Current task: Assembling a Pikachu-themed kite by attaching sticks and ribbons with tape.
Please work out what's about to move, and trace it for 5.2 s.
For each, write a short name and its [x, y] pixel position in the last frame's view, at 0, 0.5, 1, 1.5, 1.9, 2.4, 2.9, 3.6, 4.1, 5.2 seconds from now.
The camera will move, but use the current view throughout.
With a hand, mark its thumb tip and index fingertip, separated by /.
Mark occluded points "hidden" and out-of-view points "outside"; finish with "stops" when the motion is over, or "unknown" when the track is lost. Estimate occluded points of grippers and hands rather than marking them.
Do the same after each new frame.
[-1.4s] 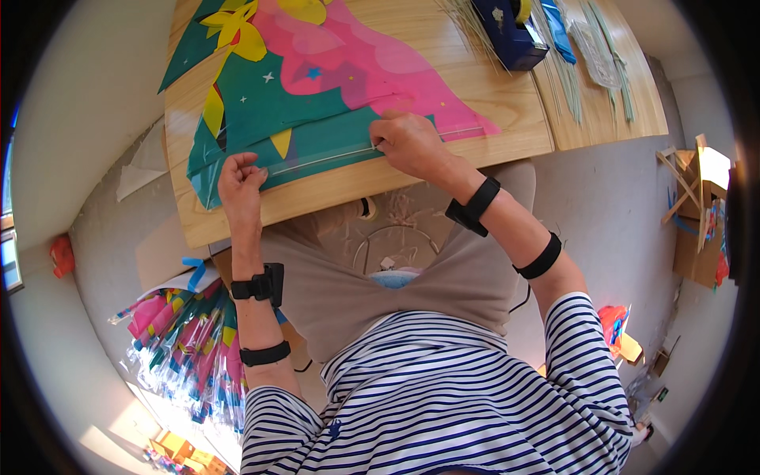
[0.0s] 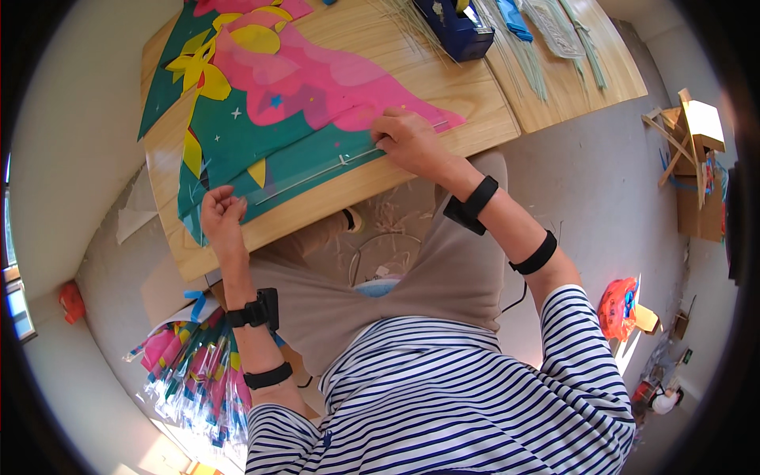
left hand: [241, 200]/[231, 189] [247, 198]/[238, 187] [249, 199]/[240, 188] [249, 200]/[240, 189] [247, 201]/[237, 190] [248, 202]/[239, 190] [246, 202]/[238, 191] [254, 198]/[242, 188] [250, 200]/[237, 189] [258, 205]/[244, 197]
right hand: [383, 139]/[381, 139] [458, 109]/[454, 109] [462, 113]/[463, 112] [470, 113]/[470, 110] [429, 124]/[426, 118] [457, 120]/[457, 113] [459, 106]/[466, 113] [470, 111]/[476, 108] [369, 154]/[369, 143] [371, 157]/[371, 148]

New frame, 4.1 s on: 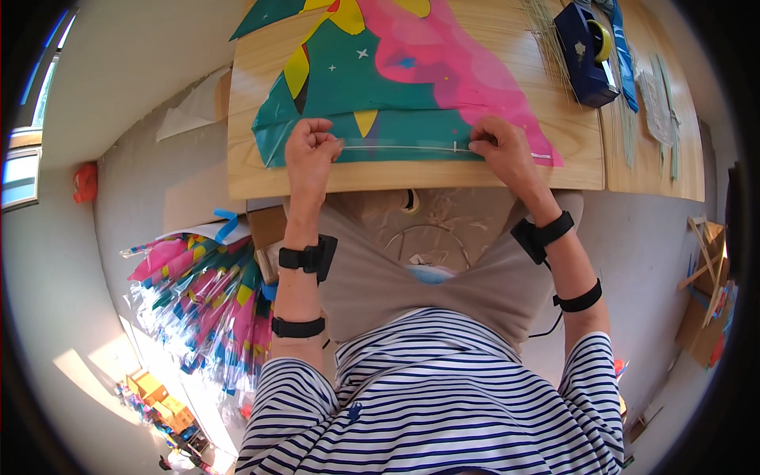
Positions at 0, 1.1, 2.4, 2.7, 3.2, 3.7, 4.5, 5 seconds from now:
left hand: [340, 141]/[330, 125] [342, 149]/[331, 136] [349, 159]/[337, 141] [404, 206]/[384, 150] [403, 206]/[384, 149] [398, 206]/[382, 149] [369, 210]/[350, 153] [385, 197]/[389, 151]
right hand: [474, 146]/[478, 137] [474, 150]/[477, 142] [472, 148]/[476, 140] [471, 148]/[475, 139] [442, 151]/[443, 148] [420, 149]/[422, 148] [408, 194]/[408, 152] [407, 194]/[410, 150]

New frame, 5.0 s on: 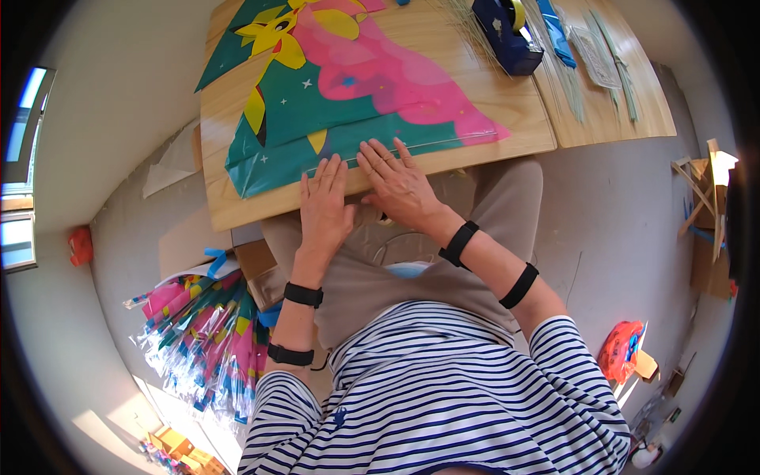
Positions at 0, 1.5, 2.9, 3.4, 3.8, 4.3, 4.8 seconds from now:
pink and teal Pikachu kite sheet: [350, 94] [364, 89] [375, 87] stops
left hand: [350, 206]/[344, 164] [477, 134]/[481, 126] [486, 135]/[490, 122] [484, 135]/[487, 123] [483, 135]/[481, 121] [486, 136]/[493, 126] [479, 133]/[479, 121]
right hand: [368, 200]/[361, 158] [505, 136]/[504, 135] [498, 139]/[490, 140] [496, 142]/[488, 143] unknown

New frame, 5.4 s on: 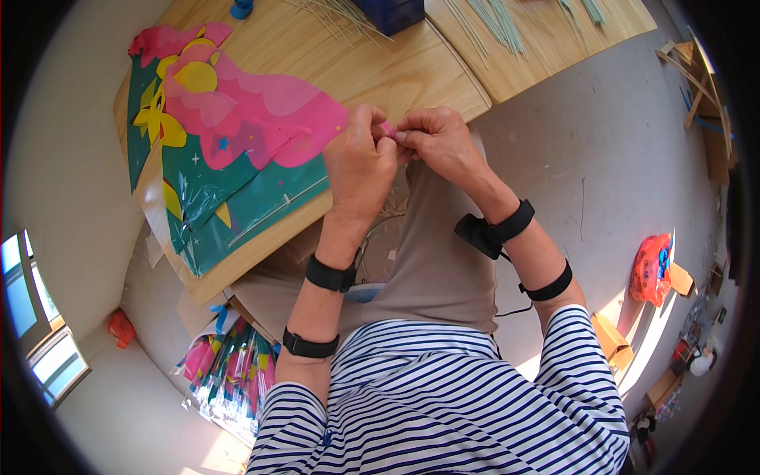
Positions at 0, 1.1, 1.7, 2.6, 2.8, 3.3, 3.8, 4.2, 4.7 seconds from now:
thin pale kite stick: [306, 191] [307, 189] [305, 188] [298, 197] [302, 193] [301, 190] [295, 192] [294, 199] [293, 203]
left hand: [379, 135]/[378, 121] [381, 135]/[376, 121] [374, 135]/[376, 116] [358, 122]/[368, 101] [369, 124]/[381, 105] [371, 118]/[379, 100] [361, 131]/[358, 111] [360, 141]/[352, 121] [369, 153]/[363, 133]
right hand: [399, 134]/[393, 138] [416, 122]/[413, 123] [404, 115]/[408, 118] [394, 122]/[391, 130] [392, 115]/[386, 123] [387, 127]/[389, 129] [391, 133]/[386, 134] [398, 152]/[388, 139] [398, 169]/[393, 157]

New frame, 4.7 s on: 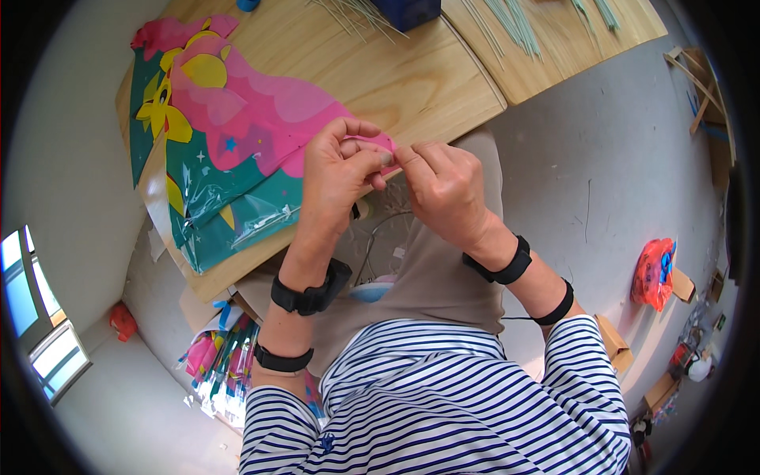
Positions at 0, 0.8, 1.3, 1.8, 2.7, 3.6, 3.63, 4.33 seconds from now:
thin pale kite stick: [302, 204] [302, 207] [304, 207] [305, 205] [307, 199] [311, 193] stops
left hand: [382, 154]/[375, 132] [384, 153]/[377, 130] [386, 152]/[378, 130] [389, 154]/[378, 131] [370, 150]/[368, 131] [367, 143]/[370, 128] [367, 142]/[370, 128] [401, 134]/[396, 118]
right hand: [411, 171]/[407, 159] [407, 171]/[403, 159] [410, 163]/[408, 156] [414, 150]/[410, 157] [420, 133]/[424, 136] [428, 126]/[422, 137] [428, 126]/[422, 137] [420, 129]/[409, 134]

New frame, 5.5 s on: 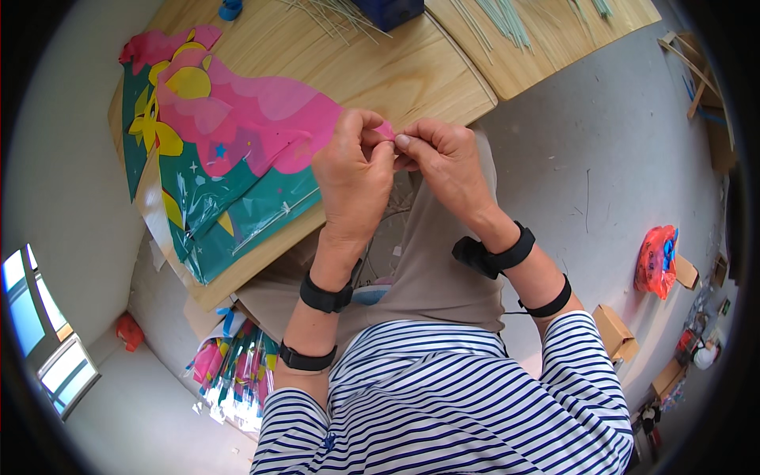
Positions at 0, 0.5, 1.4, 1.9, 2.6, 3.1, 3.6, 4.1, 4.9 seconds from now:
left hand: [382, 140]/[377, 124] [385, 138]/[383, 122] [384, 136]/[375, 125] [381, 137]/[373, 124] [378, 133]/[370, 117] [384, 134]/[374, 115] [378, 133]/[370, 116] [372, 132]/[360, 118] [360, 140]/[349, 130]
right hand: [401, 135]/[394, 141] [402, 137]/[401, 139] [403, 132]/[392, 138] [403, 133]/[390, 139] [403, 130]/[391, 136] [399, 134]/[389, 140] [400, 133]/[392, 142] [406, 130]/[401, 139] [418, 121]/[417, 127]

